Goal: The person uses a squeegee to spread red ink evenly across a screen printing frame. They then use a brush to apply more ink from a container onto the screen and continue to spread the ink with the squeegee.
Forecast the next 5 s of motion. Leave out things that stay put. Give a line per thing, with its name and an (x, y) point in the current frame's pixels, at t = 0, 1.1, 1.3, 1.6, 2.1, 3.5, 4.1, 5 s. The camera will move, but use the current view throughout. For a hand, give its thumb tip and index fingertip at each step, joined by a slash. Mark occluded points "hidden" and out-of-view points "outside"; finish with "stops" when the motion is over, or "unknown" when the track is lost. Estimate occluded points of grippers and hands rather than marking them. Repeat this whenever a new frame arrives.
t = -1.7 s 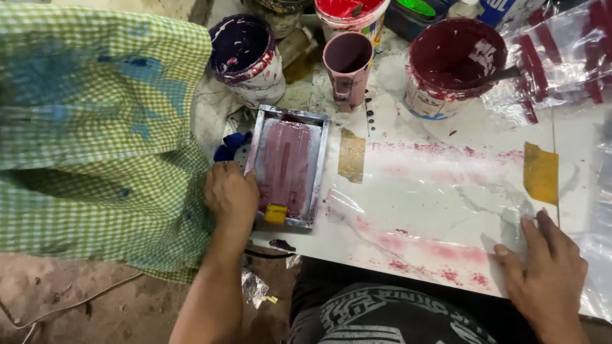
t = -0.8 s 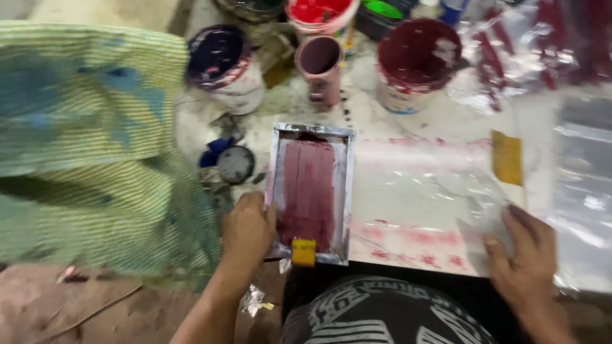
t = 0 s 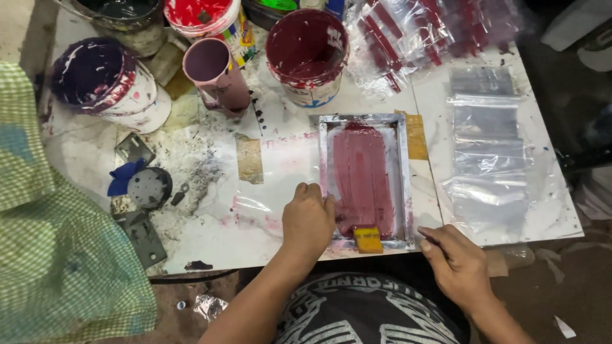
left hand: (329, 196)/(322, 201) (333, 207)/(324, 213) stops

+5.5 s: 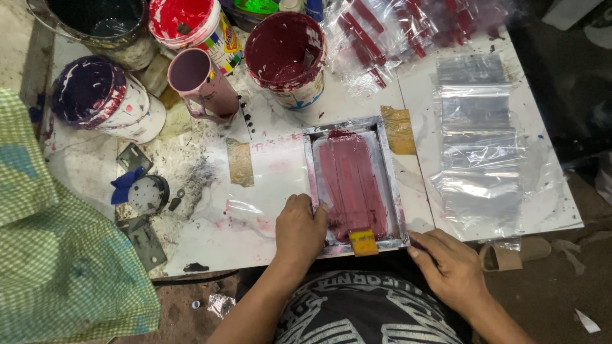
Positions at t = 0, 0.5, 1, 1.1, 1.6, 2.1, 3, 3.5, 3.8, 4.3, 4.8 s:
long ink-coated brush stick: (307, 60) (307, 60) (307, 60) (307, 60) (307, 60) (307, 60) (307, 60) (307, 60) (307, 60) (307, 60) (298, 51)
left hand: (321, 207)/(313, 214) (322, 207)/(312, 212) (325, 207)/(314, 213) (325, 207)/(315, 213) (326, 208)/(314, 214) (283, 193)/(278, 181) (322, 239)/(312, 249) (332, 222)/(317, 191) (333, 228)/(318, 192) (331, 220)/(318, 197) (330, 225)/(316, 195)
right hand: (412, 251)/(411, 233) (412, 251)/(410, 233) (412, 249)/(410, 234) (413, 249)/(412, 233) (408, 250)/(406, 232) (408, 247)/(405, 230) (409, 247)/(405, 230) (409, 243)/(405, 227) (407, 245)/(402, 231) (313, 96)/(337, 37) (309, 29)/(305, 27)

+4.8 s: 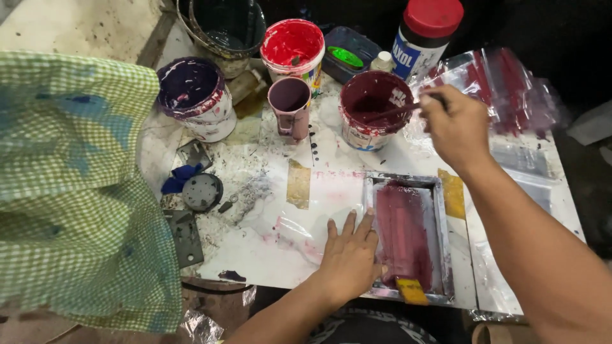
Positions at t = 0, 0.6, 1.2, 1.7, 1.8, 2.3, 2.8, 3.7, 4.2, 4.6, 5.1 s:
long ink-coated brush stick: (402, 110) (444, 112) (448, 122) (470, 146) (471, 164) (457, 208) (458, 210) (457, 216) (444, 208) (438, 204) (437, 201)
right hand: (426, 98)/(419, 94) (503, 124)/(502, 124) (499, 140)/(497, 137) (525, 169)/(526, 167) (532, 188)/(526, 186) (515, 217)/(505, 217) (510, 217)/(501, 216) (493, 225)/(485, 222) (466, 211)/(463, 205) (458, 206)/(456, 201) (456, 199)/(455, 198)

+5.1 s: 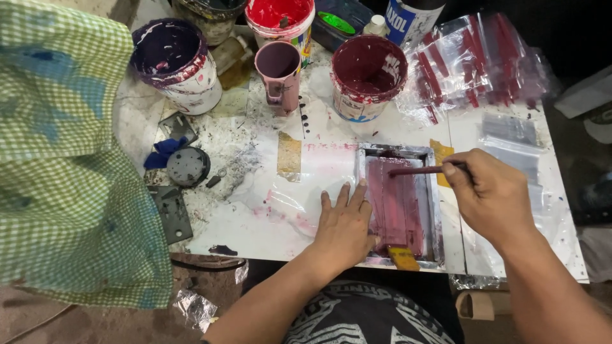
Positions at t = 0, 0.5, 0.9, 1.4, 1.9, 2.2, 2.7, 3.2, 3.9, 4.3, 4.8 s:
small yellow squeegee: (404, 258) (404, 258) (404, 258) (404, 258) (404, 258) (404, 258) (402, 251) (407, 166) (391, 160) (391, 183) (391, 198)
long ink-coated brush stick: (429, 170) (433, 170) (449, 182) (454, 103) (405, 82) (405, 76) stops
left hand: (378, 238)/(367, 205) (378, 238)/(368, 205) (376, 238)/(366, 207) (378, 239)/(368, 205) (379, 240)/(368, 204) (379, 239)/(367, 204) (377, 239)/(367, 205) (381, 248)/(366, 205) (374, 261)/(366, 205) stops
right hand: (449, 165)/(448, 164) (457, 165)/(456, 167) (508, 186)/(498, 188) (530, 124)/(522, 126) (405, 77)/(417, 53) (410, 240)/(403, 215) (406, 250)/(407, 246) (412, 172)/(415, 163) (400, 163)/(399, 161) (398, 185)/(400, 187) (401, 204)/(405, 207)

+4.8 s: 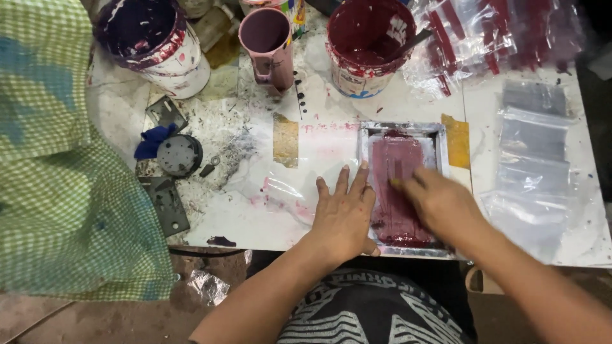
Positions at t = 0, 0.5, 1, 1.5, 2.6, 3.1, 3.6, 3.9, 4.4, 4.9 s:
small yellow squeegee: (397, 183) (396, 169) (402, 203) (419, 214) (396, 152) (408, 186) (397, 144) (402, 132) (399, 213) (405, 147)
right hand: (407, 190)/(412, 192) (408, 173)/(405, 172) (411, 206)/(414, 204) (436, 214)/(426, 227) (403, 159)/(405, 153) (420, 188)/(417, 182) (402, 147)/(403, 142) (413, 137)/(413, 130) (412, 224)/(406, 220) (408, 152)/(408, 146)

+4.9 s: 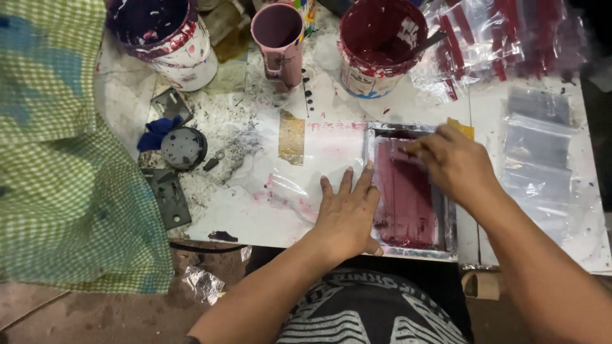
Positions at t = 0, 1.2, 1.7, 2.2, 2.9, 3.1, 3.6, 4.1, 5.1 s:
small yellow squeegee: (412, 147) (405, 199) (410, 241) (403, 148) (402, 205) (401, 235) (409, 246) (409, 246) (403, 248)
left hand: (377, 254)/(372, 193) (377, 254)/(372, 194) (382, 253)/(373, 193) (378, 254)/(372, 193) (378, 252)/(372, 193) (381, 251)/(372, 193) (383, 247)/(375, 187) (387, 207)/(370, 173) (371, 185)/(360, 187)
right hand: (414, 152)/(414, 147) (418, 206)/(412, 204) (420, 245)/(419, 242) (406, 152)/(406, 147) (415, 209)/(403, 198) (419, 252)/(403, 236) (426, 261)/(430, 235) (464, 186)/(464, 188) (463, 185)/(464, 189)

